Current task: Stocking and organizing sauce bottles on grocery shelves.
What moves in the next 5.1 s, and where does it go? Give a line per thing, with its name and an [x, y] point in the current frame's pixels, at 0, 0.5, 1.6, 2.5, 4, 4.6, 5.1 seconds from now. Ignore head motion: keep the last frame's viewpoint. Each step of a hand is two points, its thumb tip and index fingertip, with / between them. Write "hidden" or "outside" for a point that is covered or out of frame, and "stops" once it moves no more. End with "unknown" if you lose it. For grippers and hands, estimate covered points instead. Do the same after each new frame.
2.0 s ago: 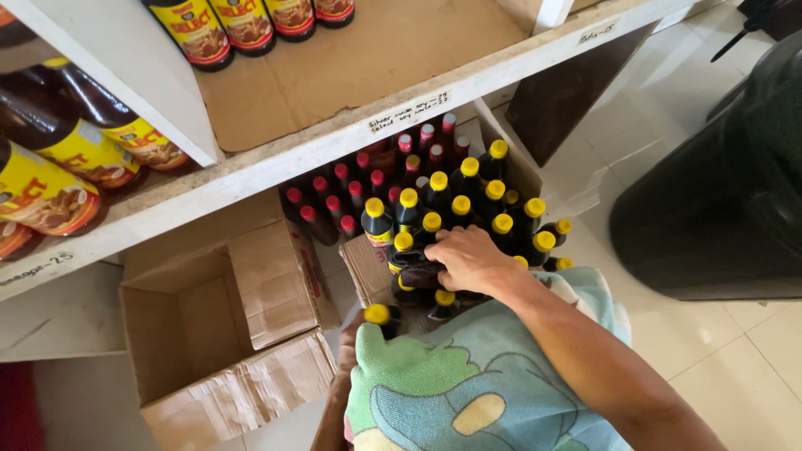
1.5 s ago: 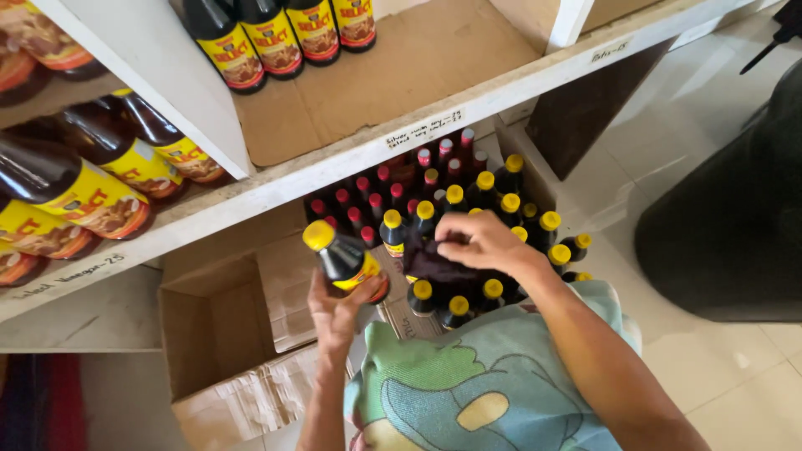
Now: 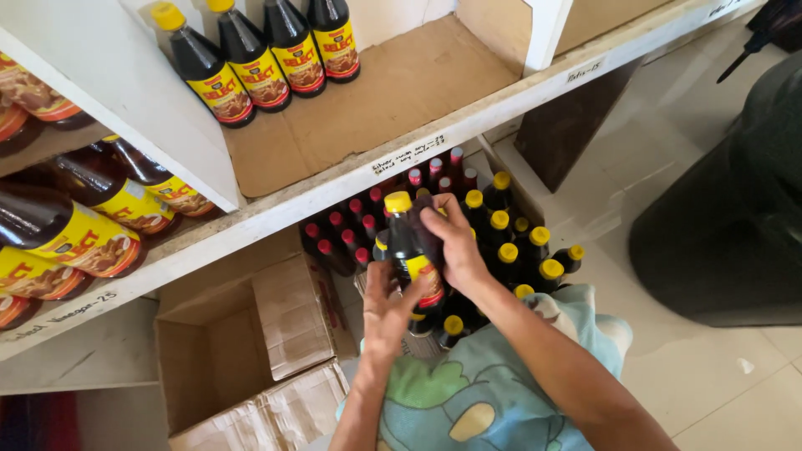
yellow-capped soy sauce bottle: [415, 257] [407, 256] [375, 254] [374, 245] [396, 249] [396, 255] [407, 263]
dark maroon cloth: [430, 228] [417, 234] [411, 254] [446, 311] stops
left hand: [425, 280]/[404, 264] [422, 283]/[390, 268] [407, 282]/[361, 246] [405, 264]/[355, 247] [427, 285]/[373, 252] [429, 288]/[374, 251] [434, 290]/[377, 240]
right hand: [425, 211]/[429, 209] [406, 229]/[417, 220] [405, 230]/[402, 226] [402, 265]/[409, 224] [382, 259]/[396, 208] [398, 242]/[398, 211] [408, 255]/[403, 213]

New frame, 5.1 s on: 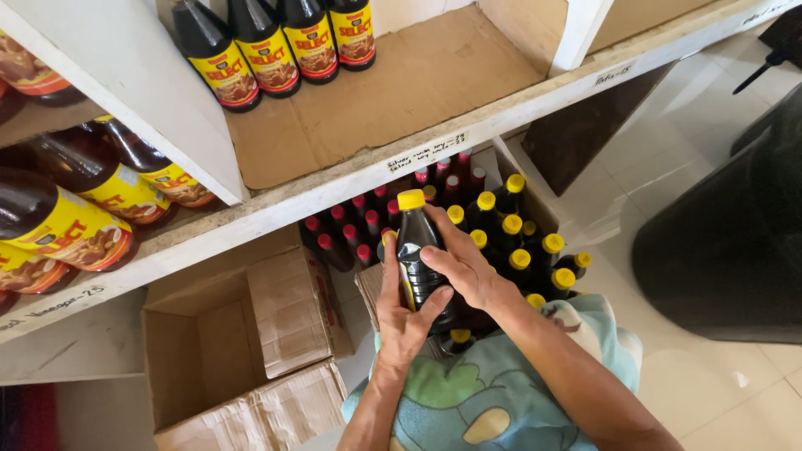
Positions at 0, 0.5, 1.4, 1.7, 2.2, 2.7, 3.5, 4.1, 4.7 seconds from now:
left hand: [449, 291]/[391, 235] [448, 291]/[395, 233] [448, 303]/[401, 236] [451, 300]/[403, 236] [444, 300]/[407, 250] [448, 300]/[405, 249] [448, 302]/[402, 247] [445, 297]/[400, 242] [444, 301]/[406, 252]
right hand: [424, 253]/[419, 208] [423, 271]/[423, 209] [427, 262]/[420, 221] [430, 260]/[429, 214] [425, 268]/[420, 214] [423, 279]/[423, 223] [430, 259]/[417, 220] [420, 259]/[423, 219] [422, 275]/[422, 219]

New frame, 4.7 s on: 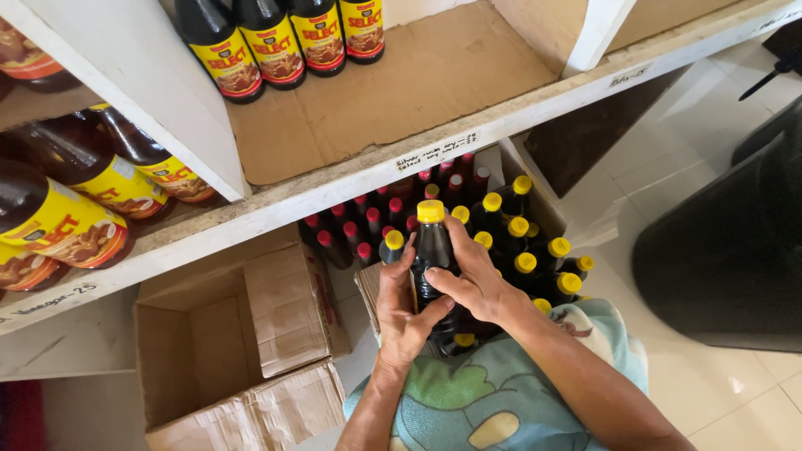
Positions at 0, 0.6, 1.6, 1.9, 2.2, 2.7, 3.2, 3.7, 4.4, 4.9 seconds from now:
yellow-capped soy sauce bottle: [434, 268] [432, 272] [429, 272] [428, 271] [429, 271] [427, 269] [400, 235] [395, 193] [425, 41] [434, 14]
left hand: [452, 303]/[417, 252] [453, 304]/[410, 250] [450, 299]/[412, 251] [447, 293]/[410, 253] [447, 300]/[408, 254] [442, 302]/[413, 259] [432, 260]/[368, 229] [418, 220]/[344, 152] [402, 93]/[337, 38] [382, 115]/[354, 66]
right hand: [432, 276]/[433, 219] [437, 265]/[432, 228] [428, 275]/[437, 212] [423, 269]/[431, 216] [427, 278]/[430, 224] [418, 285]/[427, 217] [423, 293]/[424, 206] [412, 266]/[427, 163] [403, 86]/[436, 15] [422, 55]/outside

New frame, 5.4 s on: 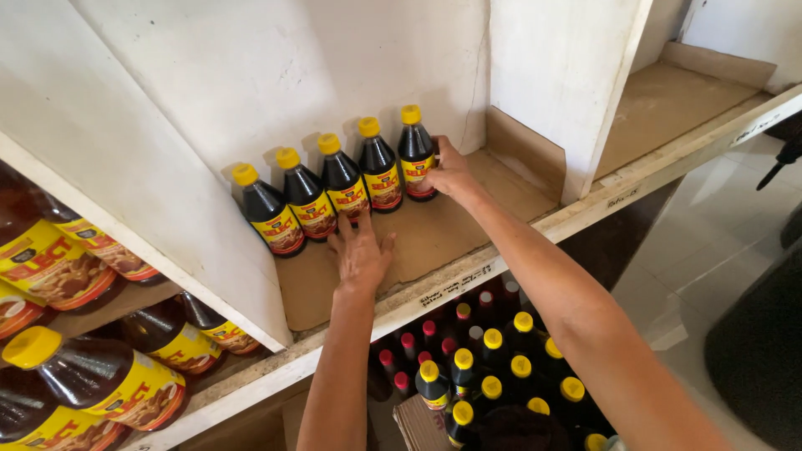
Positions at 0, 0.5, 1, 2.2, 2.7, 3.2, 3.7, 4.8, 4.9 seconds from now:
yellow-capped soy sauce bottle: [417, 158] [414, 155] [413, 154] [408, 175] stops
yellow-capped soy sauce bottle: outside outside outside outside outside outside [420, 448] outside outside
dark maroon cloth: [516, 431] [516, 431] [516, 431] [516, 431] [516, 431] [496, 433] [492, 418] [489, 381] [488, 382]
left hand: [394, 240]/[366, 207] [394, 235]/[365, 206] [394, 234]/[365, 203] [378, 226]/[362, 203] [398, 395]/[387, 375] outside/[442, 429] [437, 450]/[413, 424] outside/[514, 430] outside/[496, 415]
right hand: [418, 186]/[430, 141] [405, 184]/[426, 155] [405, 181]/[425, 157] [444, 190]/[457, 160] [473, 344]/[475, 342] outside/[509, 413] [504, 420]/[495, 401] [486, 360]/[429, 347] [475, 368]/[434, 340]

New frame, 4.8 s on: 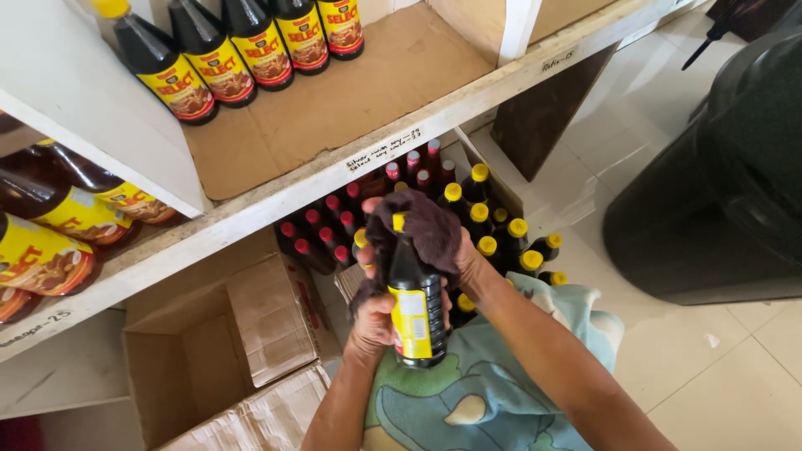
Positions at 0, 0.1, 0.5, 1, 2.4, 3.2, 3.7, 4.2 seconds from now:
yellow-capped soy sauce bottle: [415, 298] [418, 296] [408, 257] [389, 261] [349, 241] [366, 247] [381, 234] [378, 212]
dark maroon cloth: [419, 229] [418, 233] [405, 208] [391, 218] [412, 251] [443, 295] stops
left hand: [387, 303]/[444, 282] [398, 304]/[430, 274] [423, 273]/[393, 241] [415, 280]/[373, 247] [391, 261]/[348, 236] [398, 276]/[365, 240] [381, 258]/[375, 222] [354, 231]/[367, 198]
right hand: [418, 212]/[364, 208] [408, 222]/[370, 205] [406, 224]/[406, 180] [383, 260]/[403, 168] [404, 246]/[394, 240] [428, 234]/[412, 232] [392, 287]/[392, 212] [392, 271]/[396, 192]

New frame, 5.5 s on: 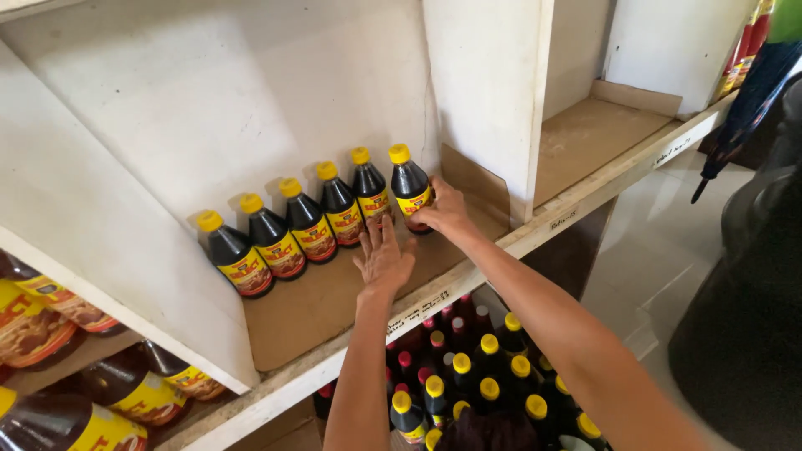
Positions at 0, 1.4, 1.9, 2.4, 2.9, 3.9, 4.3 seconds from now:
yellow-capped soy sauce bottle: [412, 192] [401, 174] [402, 174] [400, 172] [391, 198] stops
yellow-capped soy sauce bottle: [409, 418] [409, 418] [409, 418] [409, 418] [409, 418] [400, 409] [377, 405]
dark maroon cloth: [489, 433] [489, 433] [489, 433] [489, 433] [489, 433] [451, 446] [478, 399]
left hand: [414, 242]/[382, 215] [412, 234]/[385, 214] [406, 233]/[378, 217] [403, 231]/[375, 213] [407, 316]/[407, 305] [414, 418]/[391, 389] [401, 425]/[380, 404]
right hand: [410, 217]/[421, 189] [395, 199]/[411, 172] [398, 200]/[411, 175] [400, 192]/[420, 159] [480, 248]/[463, 278] outside/[471, 414] [502, 404]/[488, 386]

